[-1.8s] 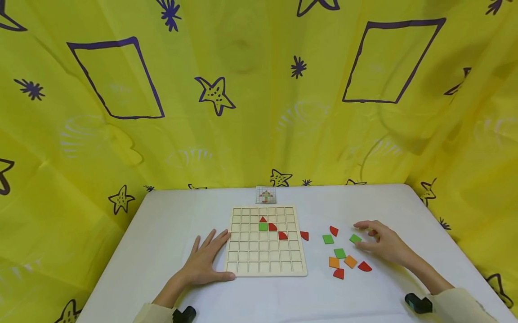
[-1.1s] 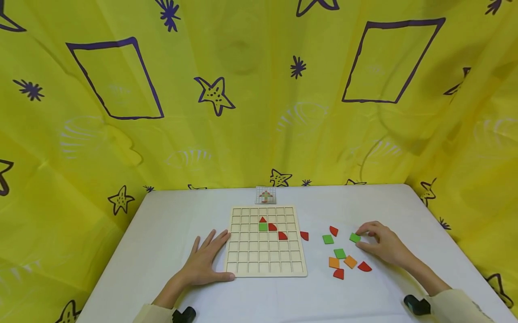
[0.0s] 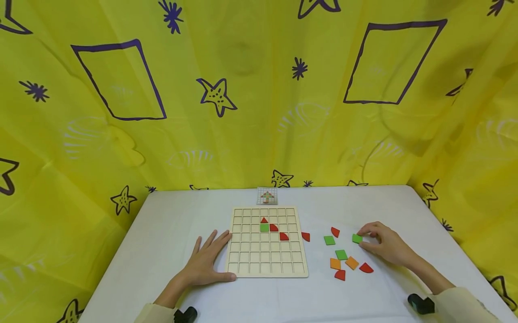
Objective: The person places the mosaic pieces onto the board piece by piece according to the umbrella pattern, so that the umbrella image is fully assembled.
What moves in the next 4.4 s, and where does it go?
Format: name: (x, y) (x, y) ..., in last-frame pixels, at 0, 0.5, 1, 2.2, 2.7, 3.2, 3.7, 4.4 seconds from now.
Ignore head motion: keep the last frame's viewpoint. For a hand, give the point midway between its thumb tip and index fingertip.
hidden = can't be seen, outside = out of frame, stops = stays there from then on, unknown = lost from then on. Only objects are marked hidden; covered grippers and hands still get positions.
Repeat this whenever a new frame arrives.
green square mosaic tile: (357, 239) (358, 234) (358, 216) (305, 207) (285, 212) (269, 225) (266, 230) (265, 235)
right hand: (363, 242) (364, 236) (364, 218) (312, 209) (291, 215) (274, 226) (271, 233) (269, 237)

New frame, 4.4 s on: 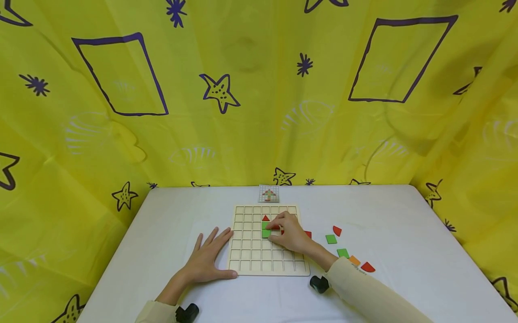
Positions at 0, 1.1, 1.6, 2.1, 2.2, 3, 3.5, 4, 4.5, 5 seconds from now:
right hand: (271, 235) (272, 230) (281, 225) (307, 225) (312, 225) (338, 231) (336, 237) (337, 241) stops

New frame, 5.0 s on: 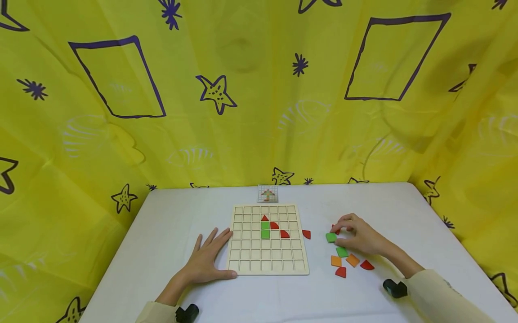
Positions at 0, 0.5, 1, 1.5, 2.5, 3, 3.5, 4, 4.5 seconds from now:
green square mosaic tile: (331, 237) (334, 225) (332, 213) (316, 213) (286, 219) (277, 225) (276, 231) stops
right hand: (337, 239) (341, 227) (339, 216) (323, 216) (292, 221) (282, 227) (281, 233) stops

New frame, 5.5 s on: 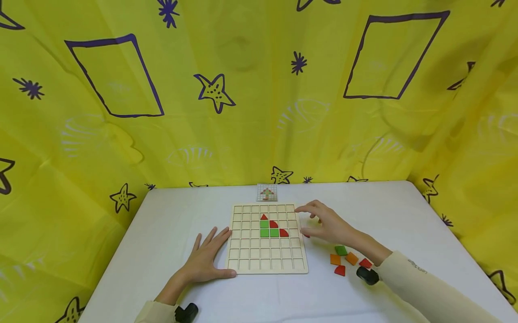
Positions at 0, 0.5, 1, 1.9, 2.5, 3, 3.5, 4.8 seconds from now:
green square mosaic tile: (341, 250) (341, 250) (341, 250) (341, 250) (340, 250) (341, 251) (341, 250) (311, 210)
right hand: (302, 222) (329, 225) (357, 231) (345, 251) (347, 253) (348, 253) (349, 250) (318, 212)

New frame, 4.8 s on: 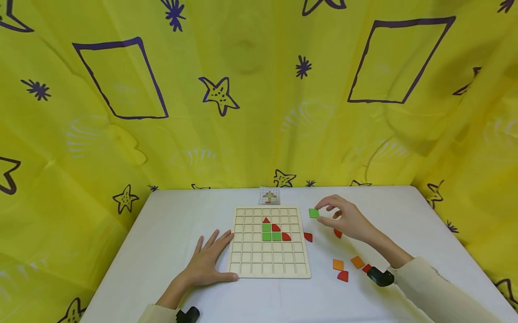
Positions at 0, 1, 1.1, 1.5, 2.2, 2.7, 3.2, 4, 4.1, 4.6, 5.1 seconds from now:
green square mosaic tile: (314, 214) (266, 224) (264, 226) (258, 232) (257, 236) stops
right hand: (321, 216) (272, 227) (269, 228) (263, 234) (262, 237) (262, 237) (264, 232) (294, 226) (299, 226) (309, 235) (313, 238)

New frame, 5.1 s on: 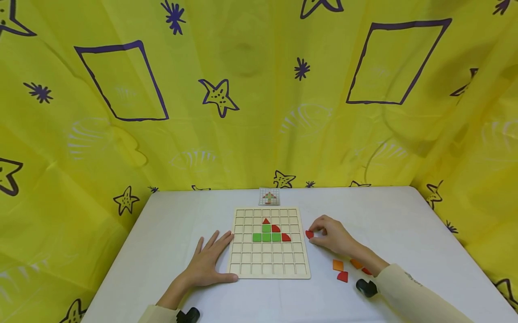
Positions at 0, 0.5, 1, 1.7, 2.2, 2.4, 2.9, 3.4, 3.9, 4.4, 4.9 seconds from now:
red quarter-circle mosaic tile: (309, 234) (309, 235) (311, 236) (311, 237) (308, 233) (304, 229) (298, 226) (287, 225) (267, 222) (257, 226) (257, 227)
right hand: (313, 238) (311, 235) (314, 237) (315, 238) (312, 234) (309, 231) (302, 228) (292, 226) (271, 225) (261, 228) (261, 230)

